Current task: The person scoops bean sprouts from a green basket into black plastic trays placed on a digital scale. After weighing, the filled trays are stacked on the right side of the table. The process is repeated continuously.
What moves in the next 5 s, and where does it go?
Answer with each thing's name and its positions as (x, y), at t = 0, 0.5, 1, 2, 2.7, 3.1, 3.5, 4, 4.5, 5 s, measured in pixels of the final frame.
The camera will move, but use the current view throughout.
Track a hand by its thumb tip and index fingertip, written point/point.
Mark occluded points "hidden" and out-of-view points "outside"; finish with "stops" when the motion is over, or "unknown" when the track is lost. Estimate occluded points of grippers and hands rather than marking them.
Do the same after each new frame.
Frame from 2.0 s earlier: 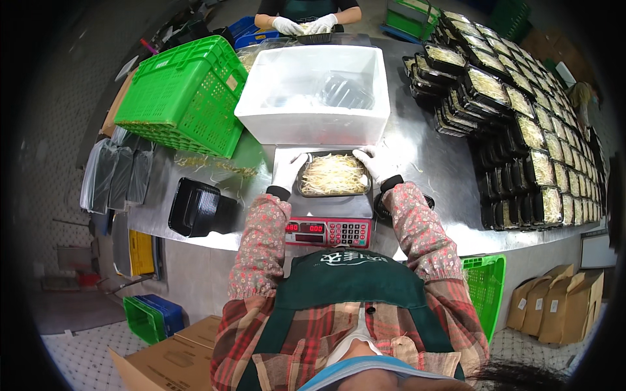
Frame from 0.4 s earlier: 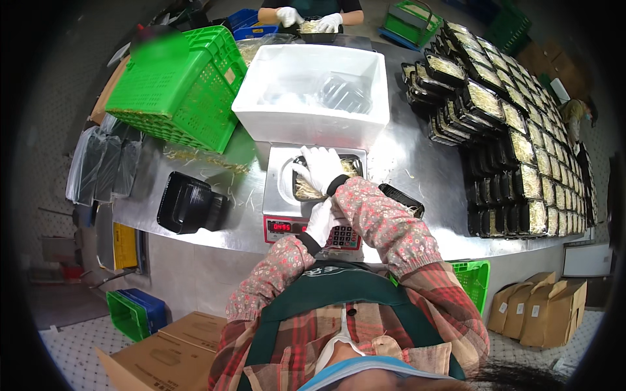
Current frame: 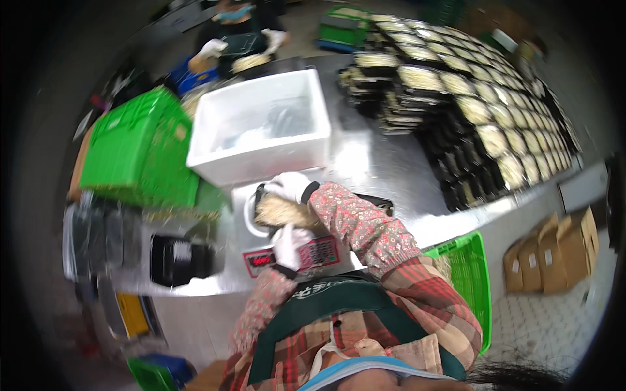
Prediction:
black tray of bean sprouts: (284, 211) (387, 156) (409, 145) (414, 149) stops
green basket of bean sprouts: (460, 283) (460, 283) (460, 283) (460, 283) (459, 313) (483, 320) (470, 322) (446, 314) (430, 308) (430, 308)
left hand: (292, 223)/(298, 227) (312, 234)/(313, 231) (320, 238)/(319, 231) (420, 250)/(432, 237) (431, 235)/(431, 228) (454, 239)/(456, 228) (445, 240)/(449, 228) (433, 241)/(435, 230) (417, 282)/(421, 275) (391, 283)/(394, 277)
right hand: (269, 189)/(277, 188) (392, 164)/(389, 164) (410, 158)/(415, 165) (450, 354)/(455, 353) (456, 354)/(453, 355) (475, 370)/(474, 371) (461, 376)/(458, 378) (456, 355)/(454, 361) (440, 316)/(445, 317) (413, 269)/(423, 274)

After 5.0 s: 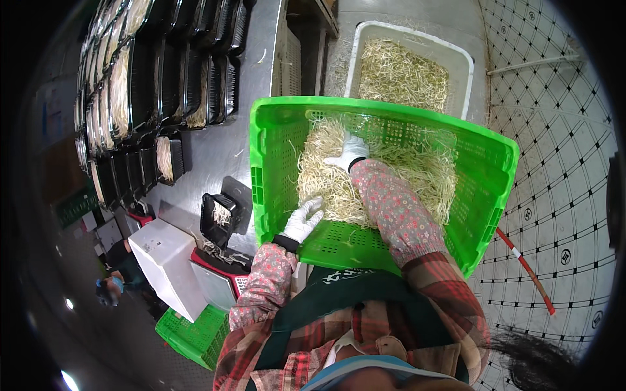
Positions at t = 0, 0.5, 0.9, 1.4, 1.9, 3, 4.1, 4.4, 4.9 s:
handful of bean sprouts: hidden hidden hidden hidden hidden (356, 144) (360, 151) (369, 135) (356, 147)
left hand: (319, 213)/(318, 199) (334, 189)/(329, 148) (326, 205)/(327, 176) (345, 169)/(344, 142) (340, 140)/(328, 115) (338, 163)/(331, 142) (344, 164)/(338, 143) (334, 173)/(344, 152) (337, 167)/(328, 154)
right hand: (328, 161)/(351, 134) (330, 194)/(332, 172) (349, 196)/(343, 173) (360, 172)/(359, 143) (354, 148)/(352, 124) (381, 148)/(372, 128) (383, 154)/(379, 137) (384, 143)/(395, 137) (351, 143)/(365, 113)

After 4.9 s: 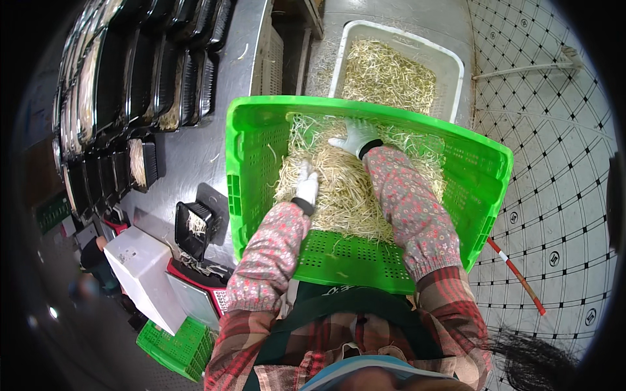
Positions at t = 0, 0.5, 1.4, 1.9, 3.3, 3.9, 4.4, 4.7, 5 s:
black tray of bean sprouts: (194, 228) (194, 228) (205, 209) (189, 243) (199, 307) (196, 324) (192, 321) (192, 325) (194, 318)
handful of bean sprouts: (337, 152) (329, 150) (341, 162) (258, 225) (197, 318) (194, 329) (190, 321) (192, 326) (195, 320)
left hand: (317, 173)/(307, 159) (295, 231)/(294, 205) (202, 234)/(197, 233) (185, 263)/(164, 269) (201, 314)/(191, 310) (205, 322)/(185, 321) (201, 312)/(183, 315) (203, 326)/(187, 329) (212, 327)/(197, 330)
right hand: (332, 147)/(346, 115) (341, 169)/(345, 129) (352, 179)/(358, 132) (291, 222)/(261, 194) (209, 311)/(191, 305) (194, 298)/(172, 295) (168, 307)/(167, 301) (181, 324)/(179, 319) (187, 308)/(181, 305)

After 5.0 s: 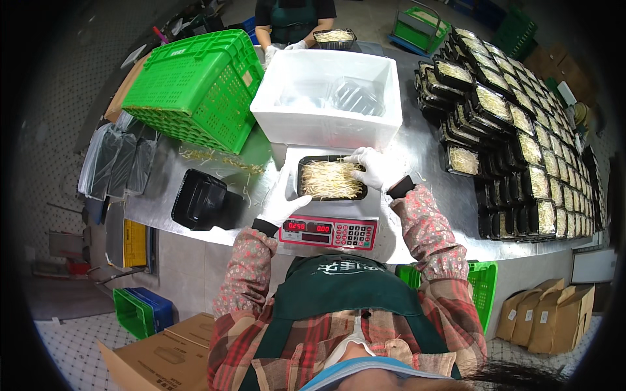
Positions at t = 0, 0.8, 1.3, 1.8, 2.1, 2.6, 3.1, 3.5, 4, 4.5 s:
clear plastic lid: hidden hidden hidden (343, 103) (350, 99) (347, 96) (313, 155) (332, 175) stops
handful of bean sprouts: (331, 180) (345, 170) (337, 183) (342, 177) (344, 176) (333, 179) stops
left hand: (308, 197)/(290, 163) (337, 175)/(340, 158) (337, 179)/(337, 166) (346, 186)/(342, 164) (347, 185)/(342, 160) (316, 156)/(307, 138) (286, 148)/(285, 135) (300, 166)/(297, 160) (301, 164)/(302, 162) (306, 200)/(305, 202)
right hand: (352, 175)/(348, 162) (338, 196)/(338, 195) (340, 164)/(339, 162) (353, 96)/(359, 81) (353, 87)/(357, 88) (354, 101)/(362, 98) (329, 172)/(319, 152) (355, 156)/(355, 151) (349, 154)/(351, 158) (364, 191)/(369, 190)

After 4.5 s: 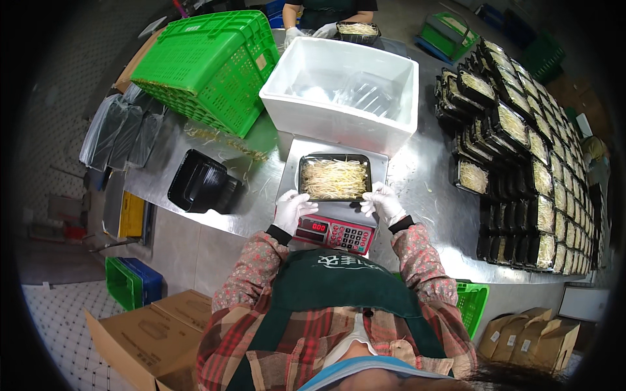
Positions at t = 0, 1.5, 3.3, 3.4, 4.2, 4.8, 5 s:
black tray of bean sprouts: (335, 177) (344, 183) (480, 173) stops
empty black plastic tray: (197, 182) (197, 182) (174, 151) (180, 146) (276, 128) (435, 228) (429, 225)
green basket of bean sprouts: (469, 305) (469, 305) (469, 305) (469, 305) (469, 305) (423, 343) (417, 337)
clear plastic lid: (335, 176) (344, 182) (483, 171) stops
handful of bean sprouts: (335, 179) (343, 185) (483, 172) stops
left hand: (305, 195)/(304, 196) (348, 216)/(347, 221) (177, 161)/(168, 165) (184, 155)/(171, 159) (268, 156)/(266, 151) (421, 238)/(439, 236) (424, 307)/(448, 305)
right hand: (366, 193)/(372, 193) (366, 178)/(364, 180) (446, 209)/(450, 211) (454, 204)/(461, 207) (438, 225)/(439, 229) outside (401, 376)/(409, 379)

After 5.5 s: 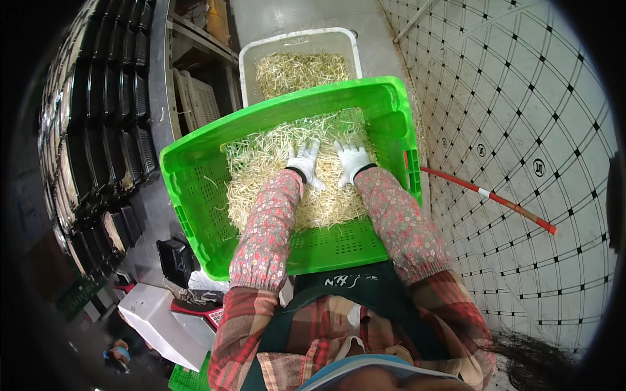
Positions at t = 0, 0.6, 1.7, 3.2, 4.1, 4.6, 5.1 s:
left hand: (322, 190)/(316, 142) (324, 181)/(320, 161) (276, 196)/(273, 176) (284, 192)/(286, 162) (293, 187)/(289, 161) (270, 158)/(275, 156) (248, 178)/(256, 172)
right hand: (342, 186)/(338, 144) (342, 177)/(341, 161) (315, 181)/(313, 169) (307, 168)/(298, 132) (311, 153)/(304, 137) (281, 147)/(294, 127) (287, 200)/(286, 147)

